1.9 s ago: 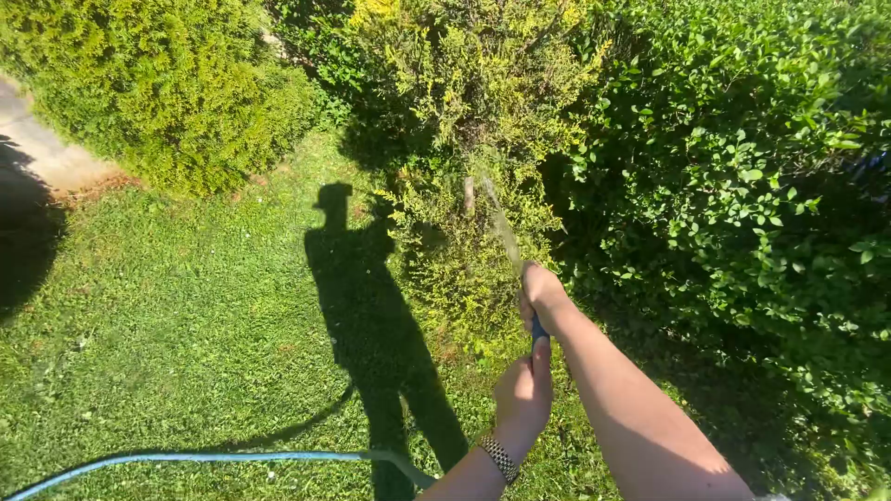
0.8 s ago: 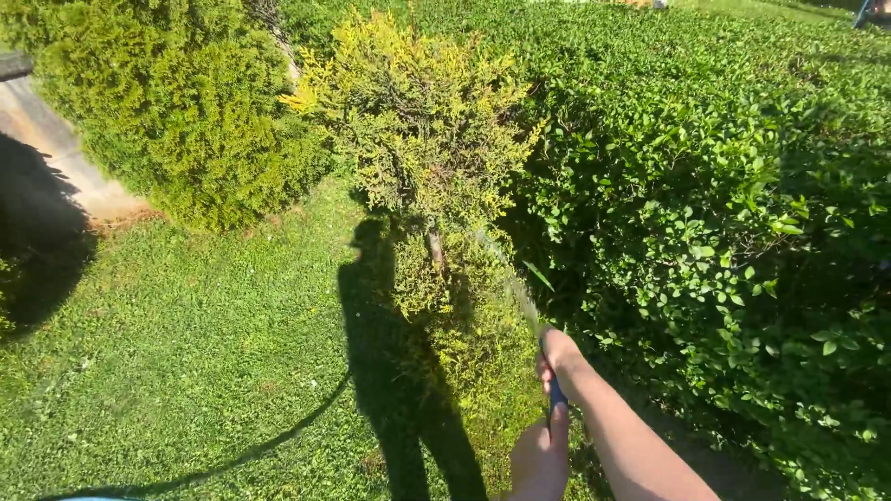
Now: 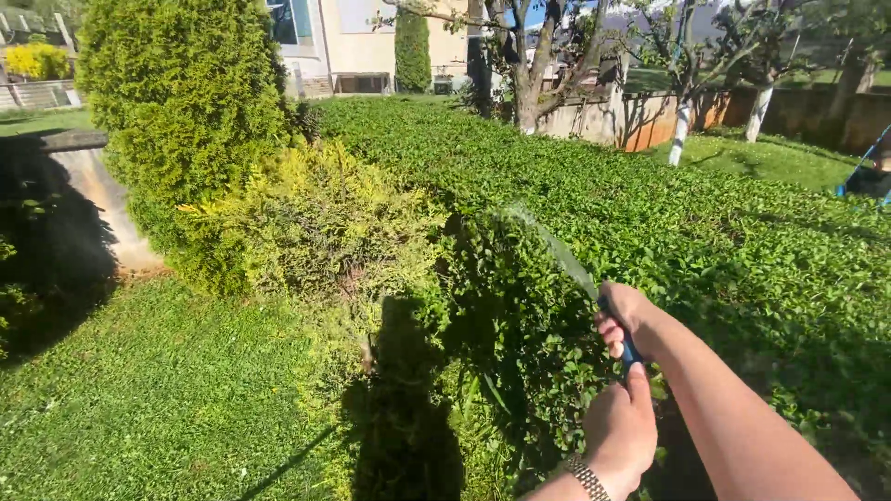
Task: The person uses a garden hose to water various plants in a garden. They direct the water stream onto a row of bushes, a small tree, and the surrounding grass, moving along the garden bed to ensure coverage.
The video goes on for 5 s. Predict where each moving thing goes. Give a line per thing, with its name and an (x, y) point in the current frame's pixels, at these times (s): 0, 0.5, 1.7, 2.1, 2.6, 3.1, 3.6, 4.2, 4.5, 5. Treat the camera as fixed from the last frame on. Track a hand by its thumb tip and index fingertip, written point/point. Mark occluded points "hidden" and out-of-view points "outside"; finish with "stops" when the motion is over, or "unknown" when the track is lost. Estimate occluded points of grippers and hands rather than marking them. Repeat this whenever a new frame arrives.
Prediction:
blue garden hose: (629, 354) (648, 306) (489, 272) (479, 268) (518, 280) (553, 291) (580, 306) (546, 301) (518, 292) (498, 291)
left hand: (634, 365)/(640, 413) (658, 316)/(659, 355) (486, 276)/(493, 313) (480, 275)/(484, 306) (522, 284)/(520, 318) (557, 296)/(551, 331) (584, 312)/(572, 348) (550, 310)/(544, 345) (524, 298)/(522, 338) (507, 298)/(506, 337)
right hand: (601, 291)/(603, 313) (611, 256)/(621, 271) (478, 227)/(476, 244) (469, 220)/(466, 238) (509, 236)/(509, 251) (547, 251)/(547, 262) (582, 269)/(584, 275) (547, 258)/(546, 269) (516, 240)/(512, 259) (485, 246)/(487, 260)

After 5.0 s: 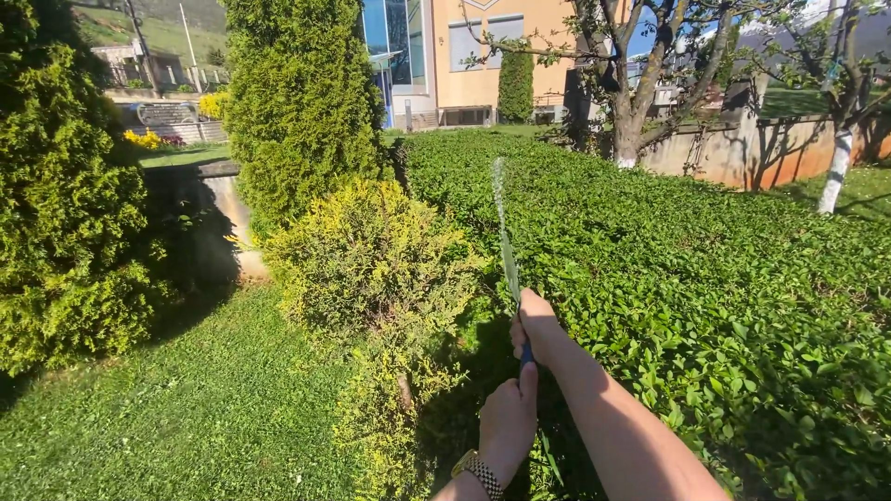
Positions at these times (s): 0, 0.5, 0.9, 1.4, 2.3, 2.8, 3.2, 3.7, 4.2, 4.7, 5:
blue garden hose: (526, 355) (546, 377) (573, 392) (581, 414) outside outside outside outside outside outside outside
left hand: (533, 365)/(528, 412) (552, 388)/(547, 435) (578, 404)/(571, 453) (583, 431)/(569, 473) outside outside outside outside outside outside outside
right hand: (520, 300)/(519, 317) (543, 318)/(537, 338) (574, 337)/(567, 352) (594, 353)/(589, 370) (566, 481)/(544, 500) outside outside outside outside outside outside

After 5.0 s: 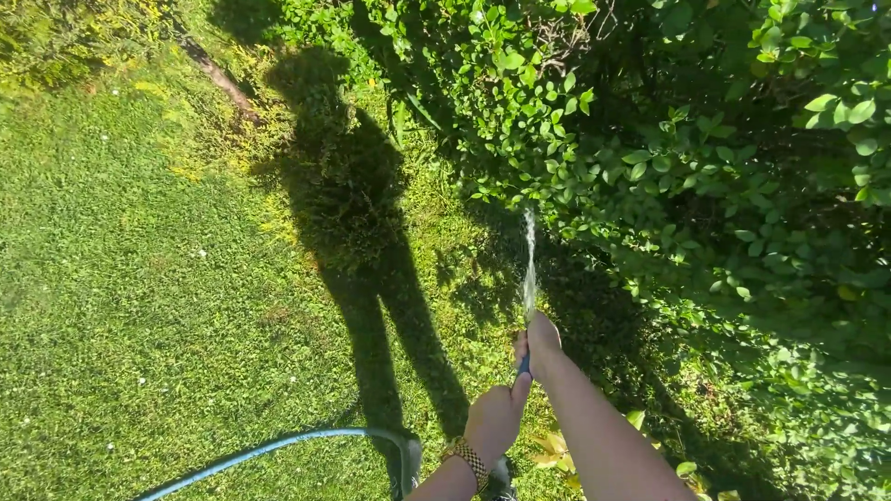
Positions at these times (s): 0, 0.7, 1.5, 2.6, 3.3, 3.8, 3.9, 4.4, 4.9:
blue garden hose: (523, 365) (403, 344) (384, 365) (500, 438) (466, 409) (482, 435) (492, 447) outside outside
left hand: (527, 376)/(516, 420) (405, 348)/(406, 389) (375, 351)/(373, 391) (501, 439)/(478, 476) (466, 409)/(445, 448) (485, 439)/(462, 480) (495, 454)/(469, 492) outside outside
right hand: (534, 319)/(525, 333) (410, 285)/(397, 310) (398, 287)/(386, 310) (547, 389)/(519, 398) (500, 352)/(475, 368) (527, 377)/(498, 392) (539, 390)/(509, 403) (572, 468)/(542, 468) outside

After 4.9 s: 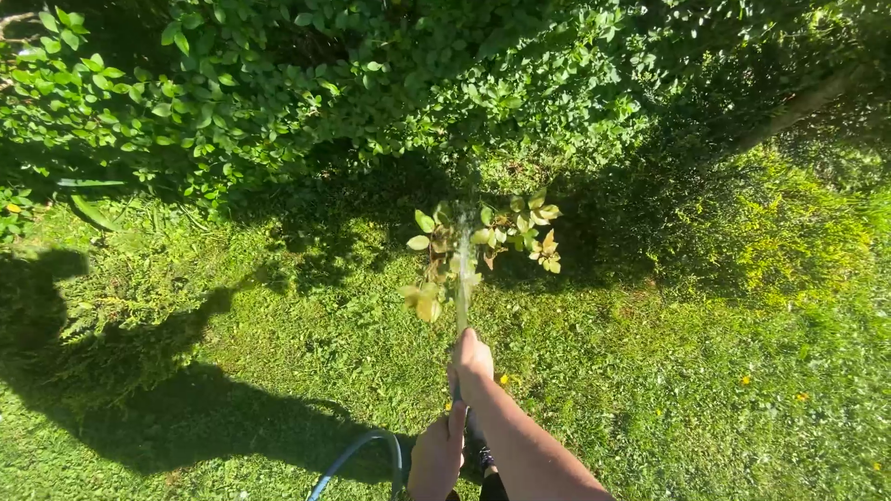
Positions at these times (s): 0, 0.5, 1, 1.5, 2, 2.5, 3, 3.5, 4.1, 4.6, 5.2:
blue garden hose: (458, 395) (480, 418) (495, 491) outside (586, 489) (612, 486) (610, 490) (616, 500) (630, 474) (600, 480) (576, 481)
left hand: (460, 405)/(464, 448) (485, 431)/(488, 470) outside outside (592, 499)/outside (624, 500)/outside outside outside outside outside outside
right hand: (469, 337)/(453, 351) (495, 361)/(482, 377) (506, 421)/(491, 443) (516, 456)/(505, 487) (582, 408)/(585, 454) (599, 417)/(603, 446) (594, 415)/(597, 449) (581, 406)/(584, 447) (602, 357)/(606, 397) (577, 374)/(578, 405) (555, 376)/(551, 403)

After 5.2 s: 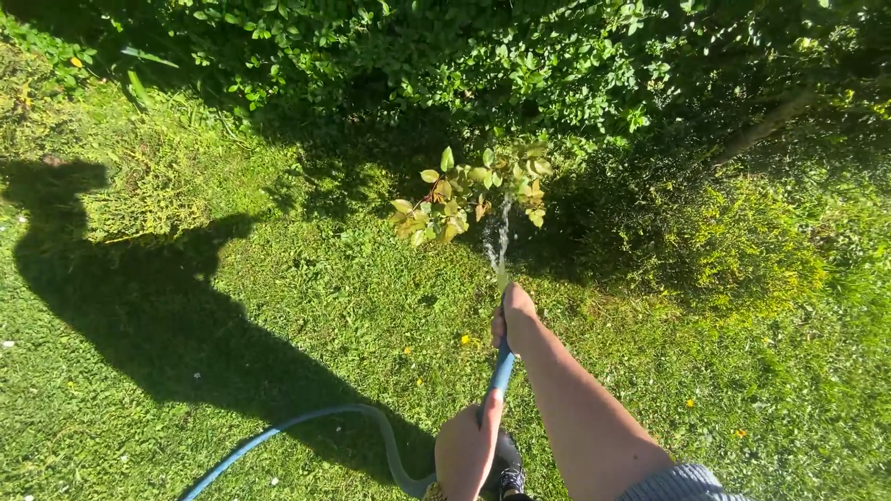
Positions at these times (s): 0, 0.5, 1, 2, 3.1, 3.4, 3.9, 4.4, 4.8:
blue garden hose: (503, 369) (468, 366) (499, 376) (470, 398) (441, 408) (460, 409) (474, 415) (460, 397) (479, 398)
left hand: (498, 390)/(495, 432) (463, 388)/(459, 436) (492, 405)/(474, 434) (465, 423)/(459, 470) (435, 431)/(440, 477) (455, 432)/(452, 477) (469, 437)/(461, 481) (455, 422)/(447, 466) (472, 422)/(462, 468)
right hand: (511, 289)/(500, 309) (481, 283)/(470, 300) (522, 298)/(508, 312) (486, 308)/(470, 332) (450, 315)/(437, 342) (474, 322)/(461, 342) (496, 329)/(480, 349) (482, 311)/(465, 330) (506, 316)/(490, 333)

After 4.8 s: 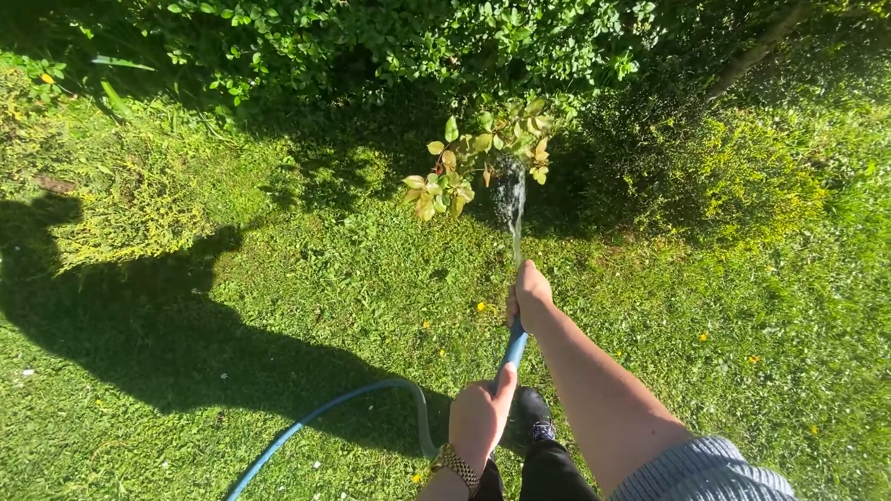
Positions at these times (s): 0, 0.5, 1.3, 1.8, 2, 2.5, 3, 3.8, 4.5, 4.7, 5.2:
blue garden hose: (515, 347) (515, 341) (517, 336) (576, 336) (608, 328) (723, 329) (762, 342) (691, 381) (766, 343) (796, 316) (857, 265)
left hand: (512, 369)/(509, 413) (509, 361)/(505, 409) (507, 355)/(506, 405) (567, 351)/(545, 399) (599, 342)/(573, 386) (721, 342)/(705, 391) (766, 356)/(752, 401) (690, 401)/(688, 458) (766, 363)/(749, 412) (801, 336)/(783, 385) (878, 280)/(876, 334)
right hand: (528, 267)/(517, 284) (524, 261)/(511, 280) (524, 257)/(512, 277) (598, 266)/(591, 279) (631, 262)/(627, 274) (730, 268)/(726, 276) (761, 282)/(760, 290) (679, 293)/(683, 317) (772, 273)/(773, 287) (795, 242)/(800, 265) (821, 202)/(839, 216)

